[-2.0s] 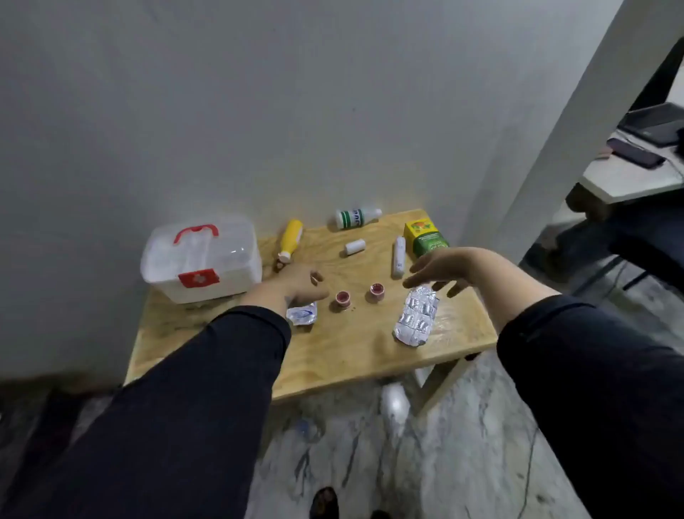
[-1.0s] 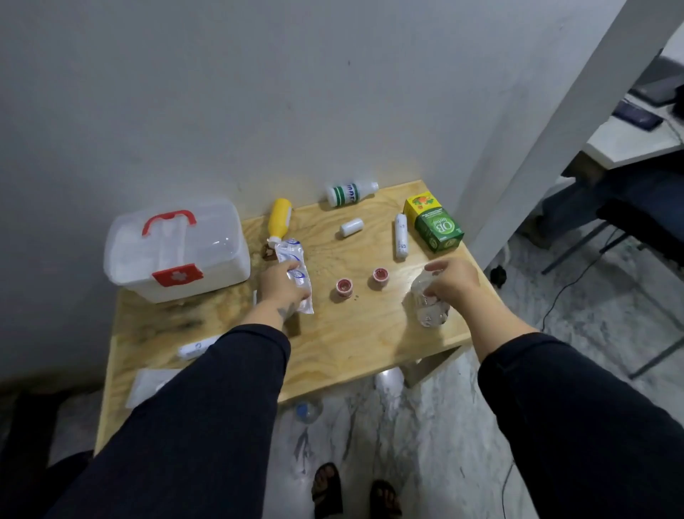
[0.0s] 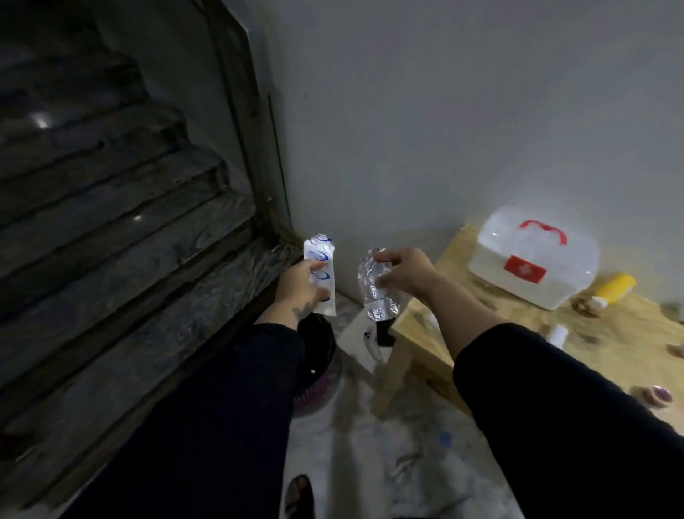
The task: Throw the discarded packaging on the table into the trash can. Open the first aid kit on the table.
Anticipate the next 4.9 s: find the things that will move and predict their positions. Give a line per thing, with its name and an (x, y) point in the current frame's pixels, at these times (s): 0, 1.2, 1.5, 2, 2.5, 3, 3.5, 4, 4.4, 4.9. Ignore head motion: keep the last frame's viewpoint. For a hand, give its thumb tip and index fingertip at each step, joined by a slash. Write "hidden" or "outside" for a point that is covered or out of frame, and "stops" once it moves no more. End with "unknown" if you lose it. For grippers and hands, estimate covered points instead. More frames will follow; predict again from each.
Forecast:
left hand: (326, 297)/(325, 266) (278, 348)/(276, 343) (275, 310)/(272, 303) (388, 234)/(389, 225) (511, 254)/(531, 227) (504, 247)/(539, 220) (504, 248)/(537, 219) (511, 245)/(541, 215) (540, 200)/(559, 179) (553, 160)/(557, 162)
right hand: (378, 286)/(375, 261) (294, 349)/(296, 339) (293, 308)/(298, 294) (415, 245)/(425, 226) (534, 271)/(556, 240) (536, 273)/(554, 238) (526, 275)/(548, 241) (545, 262)/(549, 238) (577, 255)/(602, 246) (552, 262)/(592, 258)

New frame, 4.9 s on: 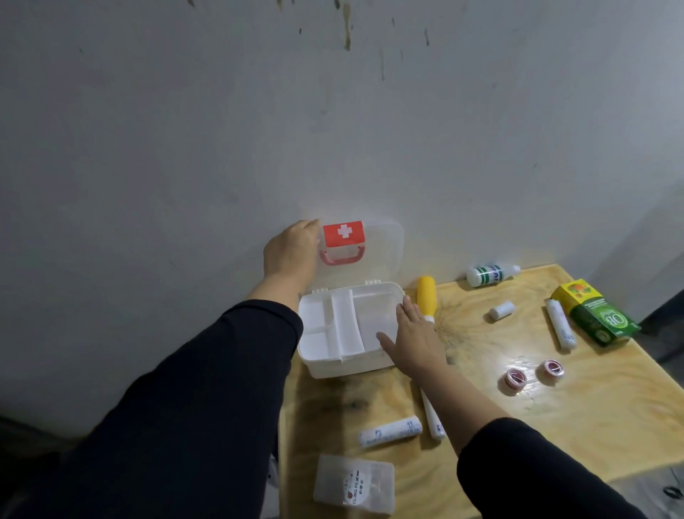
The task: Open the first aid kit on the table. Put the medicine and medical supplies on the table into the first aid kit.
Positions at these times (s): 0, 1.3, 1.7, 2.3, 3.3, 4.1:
green and yellow carton: (595, 312) (595, 312) (594, 309) (549, 260) (365, 320) (370, 334)
left hand: (308, 238)/(312, 234) (577, 332)/(565, 320) (567, 324)/(556, 316) (516, 288)/(506, 283) (352, 342)/(325, 312) (342, 363)/(330, 351)
right hand: (376, 329)/(399, 298) (637, 346)/(650, 336) (604, 333)/(612, 315) (580, 276)/(573, 254) (381, 326)/(365, 306) (390, 344)/(372, 328)

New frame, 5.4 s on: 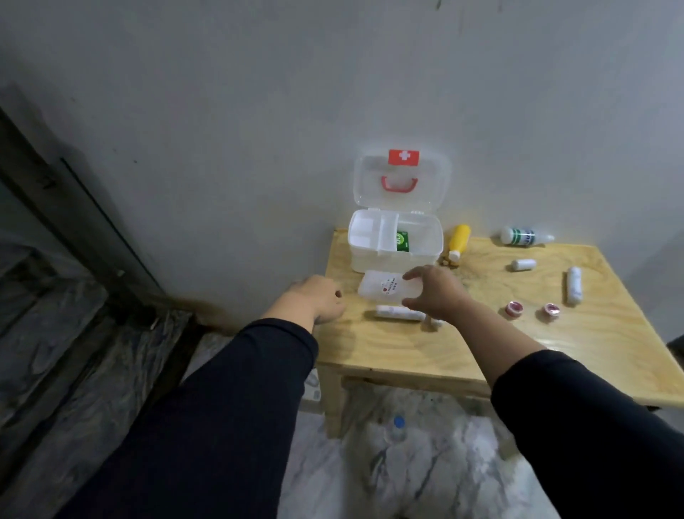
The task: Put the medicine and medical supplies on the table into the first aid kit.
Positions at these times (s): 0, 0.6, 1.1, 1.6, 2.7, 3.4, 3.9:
small clear plastic case: (389, 286) (418, 229) (402, 241) (403, 232) stops
yellow bottle with white cap: (458, 242) (458, 242) (458, 242) (458, 242) (468, 240) (419, 226) (419, 234)
left hand: (342, 302)/(339, 300) (396, 249)/(378, 220) (394, 250)/(379, 224) (396, 248)/(379, 222) (394, 248)/(379, 221) (394, 248)/(377, 222) (401, 240)/(384, 218)
right hand: (405, 300)/(406, 275) (434, 232)/(431, 216) (403, 240)/(399, 233) (412, 230)/(406, 219) (481, 216)/(484, 208) (427, 201)/(426, 197) (428, 214)/(424, 209)

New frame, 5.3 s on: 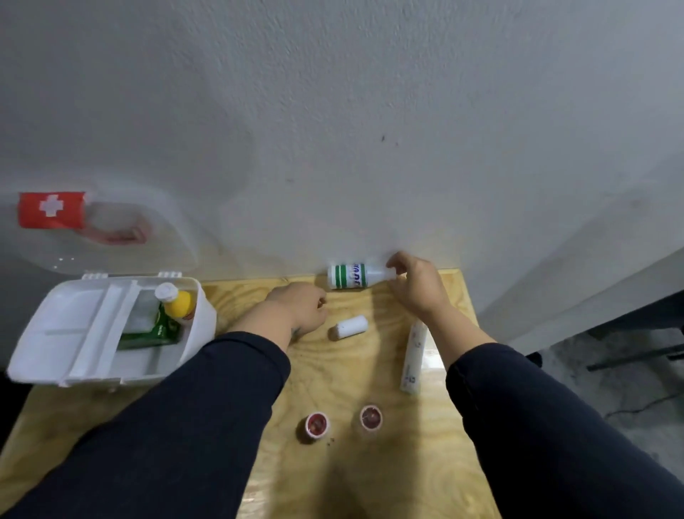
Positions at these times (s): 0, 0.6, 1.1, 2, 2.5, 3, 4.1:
white bottle with green label: (358, 276) (311, 316) (316, 299) (145, 337) (160, 343) (167, 336) (167, 336)
long white bandage roll: (138, 468) (138, 468) (138, 468) (138, 468) (138, 468) (138, 468) (123, 469)
long white bandage roll: (194, 446) (194, 446) (194, 446) (194, 446) (194, 446) (194, 446) (112, 449)
left hand: (328, 309)/(326, 301) (296, 332)/(307, 322) (289, 338)/(300, 317) (132, 366)/(119, 308) (132, 366)/(126, 310) (165, 318)/(189, 301) (46, 508)/(65, 470)
right hand: (394, 282)/(390, 269) (328, 320)/(334, 301) (339, 306)/(336, 289) (136, 315)/(156, 284) (148, 334)/(158, 307) (237, 347)/(249, 332) (101, 500)/(106, 465)

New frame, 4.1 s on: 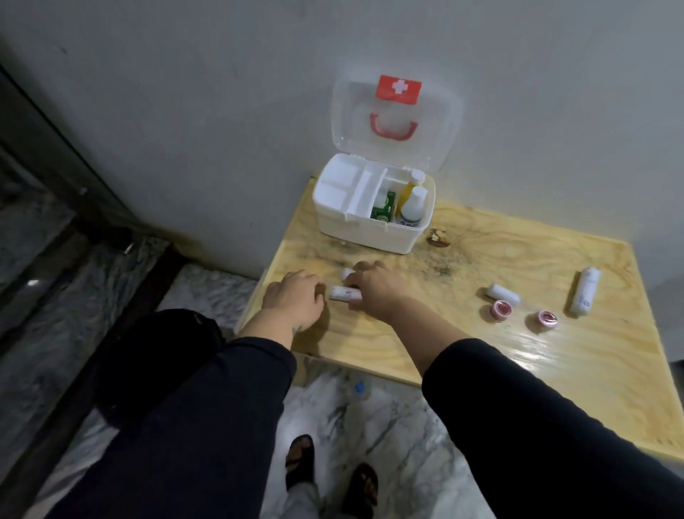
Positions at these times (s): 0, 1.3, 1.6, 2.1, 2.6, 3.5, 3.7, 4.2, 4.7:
long white bandage roll: (351, 293) (386, 201) (388, 196) (387, 202) (387, 208) stops
long white bandage roll: (351, 276) (383, 208) (385, 204) (397, 215) (410, 226) stops
long white bandage roll: (585, 291) (585, 291) (585, 291) (585, 291) (594, 285) (494, 271) (496, 267) (485, 188) (362, 169)
short white gauze roll: (503, 294) (503, 294) (503, 294) (503, 294) (503, 294) (498, 293) (499, 286) (474, 188) (345, 179)
left hand: (322, 290)/(322, 277) (360, 209)/(335, 167) (363, 196)/(343, 159) (472, 214)/(474, 206) (532, 272)/(529, 267) (492, 272)/(492, 276) (485, 270)/(483, 269) (430, 182)/(427, 161) (348, 204)/(326, 162)
right hand: (348, 301)/(346, 284) (376, 200)/(383, 178) (383, 185)/(386, 174) (509, 228)/(508, 222) (604, 294)/(592, 283) (491, 293)/(495, 283) (493, 284)/(502, 283) (471, 171)/(471, 187) (347, 170)/(356, 184)

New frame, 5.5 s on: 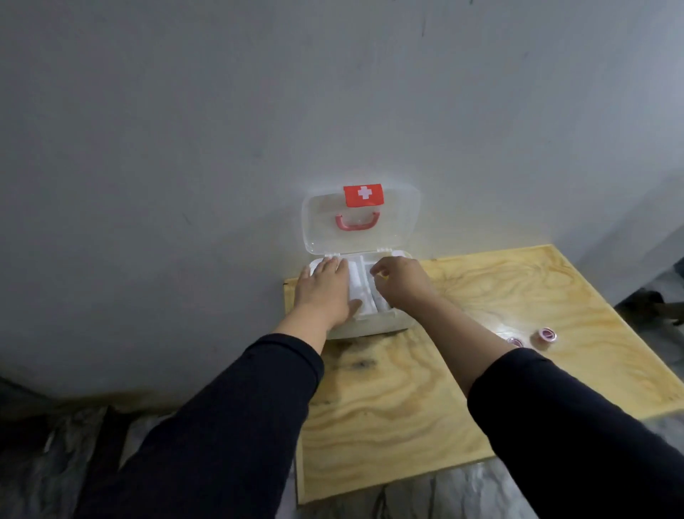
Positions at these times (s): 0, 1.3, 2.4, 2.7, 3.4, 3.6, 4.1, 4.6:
red and white tape roll: (515, 342) (515, 342) (352, 257) (320, 272) stops
red and white tape roll: (546, 336) (525, 327) (356, 248) (319, 263) (330, 280) (332, 276) stops
left hand: (360, 297)/(343, 255) (482, 334)/(471, 341) (349, 300)/(311, 262) (351, 318)/(319, 281) (357, 318)/(325, 276) (350, 314)/(324, 280) (349, 292)/(300, 256) (327, 198)/(306, 186)
right hand: (382, 275)/(372, 271) (525, 331)/(510, 325) (349, 265)/(344, 246) (316, 272)/(312, 259) (328, 292)/(327, 275) (332, 281)/(328, 274) (358, 257)/(360, 249) (373, 205)/(384, 181)

